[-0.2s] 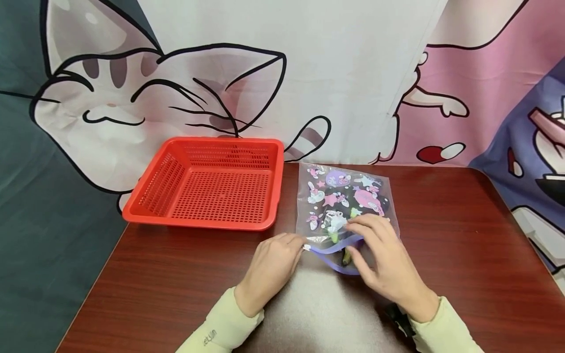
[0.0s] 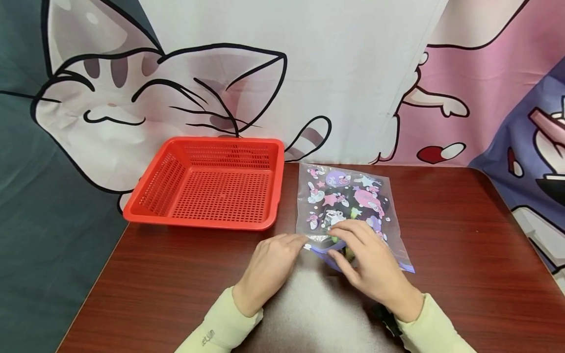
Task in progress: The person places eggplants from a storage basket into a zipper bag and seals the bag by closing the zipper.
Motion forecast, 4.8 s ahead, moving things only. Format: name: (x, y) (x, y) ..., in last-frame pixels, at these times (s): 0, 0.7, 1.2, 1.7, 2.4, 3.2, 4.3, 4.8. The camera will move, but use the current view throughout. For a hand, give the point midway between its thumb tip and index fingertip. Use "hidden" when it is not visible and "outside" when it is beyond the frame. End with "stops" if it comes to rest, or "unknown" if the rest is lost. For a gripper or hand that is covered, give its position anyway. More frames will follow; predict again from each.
right hand: (328, 243) (305, 244) (309, 244) (310, 244) (313, 243) (318, 241) (326, 241) (328, 241)

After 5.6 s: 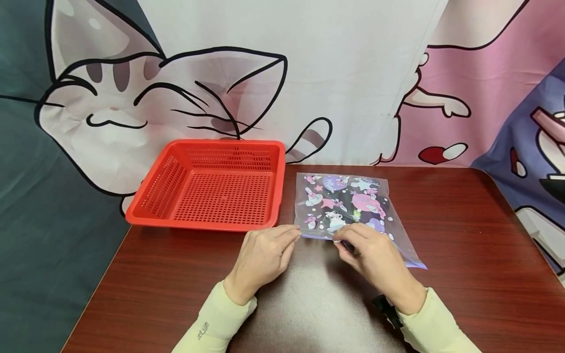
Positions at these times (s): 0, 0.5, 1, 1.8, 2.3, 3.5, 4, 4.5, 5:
right hand: (334, 242) (338, 243) (342, 244) (347, 244) (351, 245) (360, 247) (362, 247) (365, 248) (369, 249)

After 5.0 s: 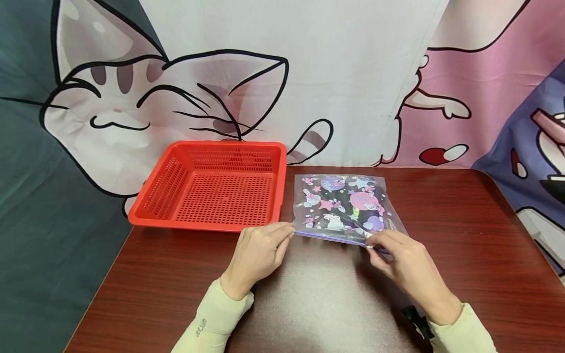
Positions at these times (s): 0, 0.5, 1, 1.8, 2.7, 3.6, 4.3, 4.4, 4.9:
right hand: (368, 250) (372, 250) (375, 250) (379, 252) (386, 255) (391, 255) (395, 258) stops

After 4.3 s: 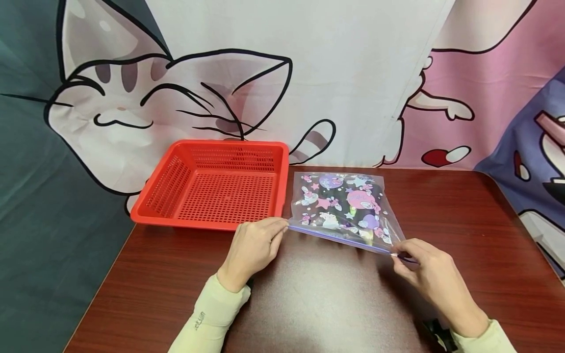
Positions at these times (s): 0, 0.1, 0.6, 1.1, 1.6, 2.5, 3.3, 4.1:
left hand: (286, 228) (285, 228) (286, 227) (286, 227) (286, 227) (287, 229) (282, 250) (281, 257)
right hand: (396, 258) (396, 259) (399, 258) (403, 261) (407, 262) (407, 261) (399, 268) (395, 280)

